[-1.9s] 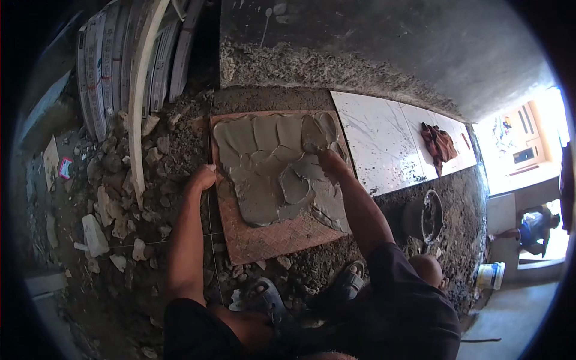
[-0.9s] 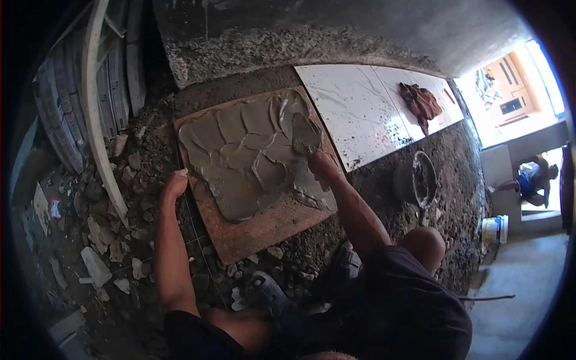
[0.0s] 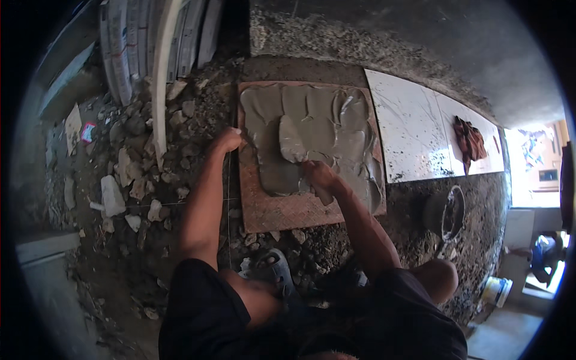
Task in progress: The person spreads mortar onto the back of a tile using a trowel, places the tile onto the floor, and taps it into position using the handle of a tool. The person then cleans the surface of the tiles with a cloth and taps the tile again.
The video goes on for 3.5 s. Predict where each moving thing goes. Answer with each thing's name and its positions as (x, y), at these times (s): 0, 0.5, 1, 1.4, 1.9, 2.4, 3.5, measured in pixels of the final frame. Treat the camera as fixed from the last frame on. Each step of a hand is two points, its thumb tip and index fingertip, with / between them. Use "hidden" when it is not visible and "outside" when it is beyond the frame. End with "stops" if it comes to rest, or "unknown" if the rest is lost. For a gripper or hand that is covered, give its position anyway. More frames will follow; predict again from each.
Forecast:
pointed metal trowel with wooden handle: (294, 148) (304, 163) (290, 177) (326, 177) (377, 125) (356, 143) (460, 220)
left hand: (236, 137)/(239, 132) (240, 138)/(244, 131) (244, 139)/(242, 131) (248, 127)/(246, 128) (257, 107)/(254, 101) (352, 231)/(359, 228) (359, 262)/(356, 245)
right hand: (305, 159)/(306, 175) (319, 175)/(318, 169) (297, 188)/(301, 190) (345, 187)/(350, 186) (386, 166)/(387, 160) (358, 172)/(362, 165) (462, 237)/(463, 238)

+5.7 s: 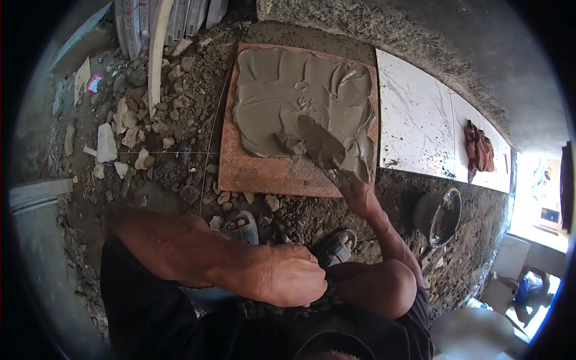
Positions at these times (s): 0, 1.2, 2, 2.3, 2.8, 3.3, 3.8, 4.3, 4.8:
pointed metal trowel with wooden handle: (326, 151) (350, 173) (332, 173) (301, 161) (273, 146) (275, 132) (271, 164) (278, 158) (308, 133)
left hand: (306, 304)/(300, 287) (300, 296)/(292, 278) (295, 297)/(289, 281) (289, 297)/(283, 286) (274, 298)/(279, 282) (281, 304)/(277, 289) (274, 294)/(271, 291) (280, 299)/(276, 286) (272, 297)/(276, 287)
right hand: (344, 183)/(344, 172) (352, 201)/(353, 197) (338, 208)/(339, 198) (314, 183)/(314, 193) (297, 170)/(299, 164) (296, 142)/(301, 138) (293, 164)/(298, 169) (300, 165)/(306, 163) (330, 145)/(334, 142)

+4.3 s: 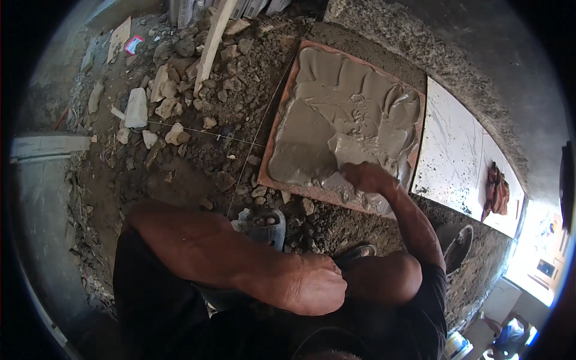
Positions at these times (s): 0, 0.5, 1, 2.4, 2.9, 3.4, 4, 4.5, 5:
pointed metal trowel with wooden handle: (322, 165) (355, 145) (363, 176) (361, 134) (424, 119) (422, 115) (410, 132) (378, 141) (399, 154)
left hand: (316, 307)/(314, 294) (310, 305)/(317, 296) (315, 312)/(315, 294) (337, 306)/(341, 303) (337, 304)/(344, 301) (329, 303)/(337, 302) (336, 301)/(340, 302) (337, 301)/(348, 303) (341, 291)/(352, 293)
right hand: (344, 177)/(348, 175) (374, 162)/(377, 159) (384, 188)/(384, 187) (376, 150)/(377, 153) (414, 166)/(423, 158) (404, 152)/(416, 148) (398, 164)/(407, 161) (368, 177)/(379, 173) (381, 190)/(390, 188)

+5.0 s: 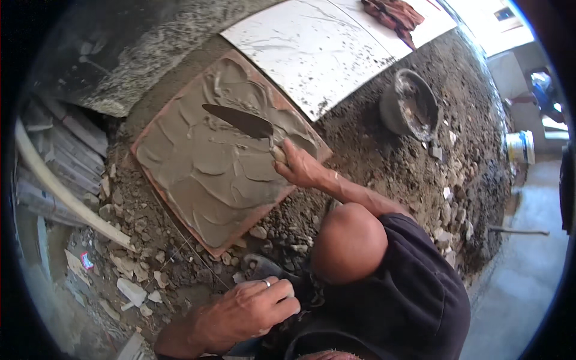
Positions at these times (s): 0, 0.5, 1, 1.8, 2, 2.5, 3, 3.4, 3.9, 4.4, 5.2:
pointed metal trowel with wooden handle: (254, 126) (288, 145) (439, 104) (426, 97) (420, 100) (416, 103) (386, 136) (247, 129) (237, 126) (231, 158) (263, 98)
left hand: (277, 313)/(287, 307) (283, 293)/(288, 287) (285, 261)/(290, 251) (288, 249)/(293, 241) (285, 249)/(291, 241) (291, 249)/(294, 242) (306, 269)/(309, 262) (303, 285)/(306, 276) (300, 298)/(303, 290) (294, 306)/(296, 297) (288, 303)/(291, 296)
right hand: (277, 165)/(284, 151) (314, 182)/(316, 168) (453, 130)/(456, 129) (444, 110)/(448, 114) (440, 114)/(443, 121) (436, 125)/(432, 134) (413, 162)/(406, 161) (284, 141)/(278, 128) (264, 136)/(265, 131) (264, 168)/(262, 163) (284, 140)/(282, 120)

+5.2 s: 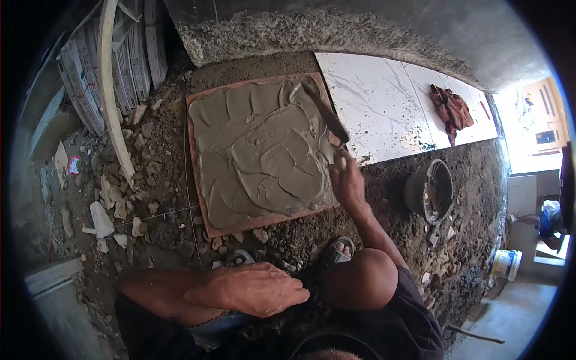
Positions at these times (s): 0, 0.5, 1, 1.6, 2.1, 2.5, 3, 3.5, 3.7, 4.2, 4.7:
pointed metal trowel with wooden handle: (335, 127) (344, 131) (444, 208) (433, 206) stops
white marbled tile with terracotta back: (265, 151) (265, 151) (265, 151) (265, 151) (264, 145) (273, 147) (264, 149) (266, 160) (265, 156) (246, 111) (262, 50)
left hand: (286, 302)/(291, 297) (286, 308)/(294, 306) (296, 287)/(299, 284) (205, 200)/(204, 202) (213, 235)/(210, 233) (208, 231)/(212, 229) (203, 237)/(205, 235) (193, 255)/(193, 252) (165, 253)/(162, 247) (112, 166)/(106, 156) (96, 55)/(98, 55)
right hand: (332, 169)/(340, 153) (347, 173)/(352, 163) (443, 231)/(446, 226) (358, 193)/(356, 189) (358, 189)/(355, 189) (355, 187)/(353, 189) (355, 195)/(354, 199) (377, 201)/(378, 201) (398, 191)/(400, 189) (448, 110)/(441, 109) (428, 40)/(418, 46)

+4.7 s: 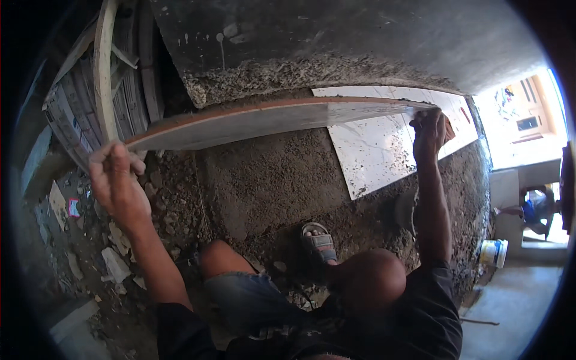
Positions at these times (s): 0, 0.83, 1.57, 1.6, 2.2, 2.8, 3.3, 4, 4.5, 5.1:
white marbled tile with terracotta back: (284, 119) (262, 99) (284, 106) (285, 108) (274, 157) (275, 164) (273, 163) (268, 162) (259, 165) (263, 165)
left hand: (114, 151)/(114, 144) (156, 138)/(151, 135) (170, 161)/(172, 165) (173, 162)/(175, 166) (192, 180)/(192, 188) (196, 184)/(197, 192) (197, 184)/(196, 191) (184, 183)/(184, 189) (172, 181)/(171, 188) (178, 190)/(172, 196)
right hand: (432, 110)/(421, 111) (361, 118)/(361, 114) (373, 125)/(368, 127) (373, 128)/(368, 130) (340, 143)/(338, 149) (337, 147)/(335, 152) (334, 147)/(334, 151) (325, 154)/(323, 154) (328, 175)/(333, 165) (345, 214)/(343, 206)

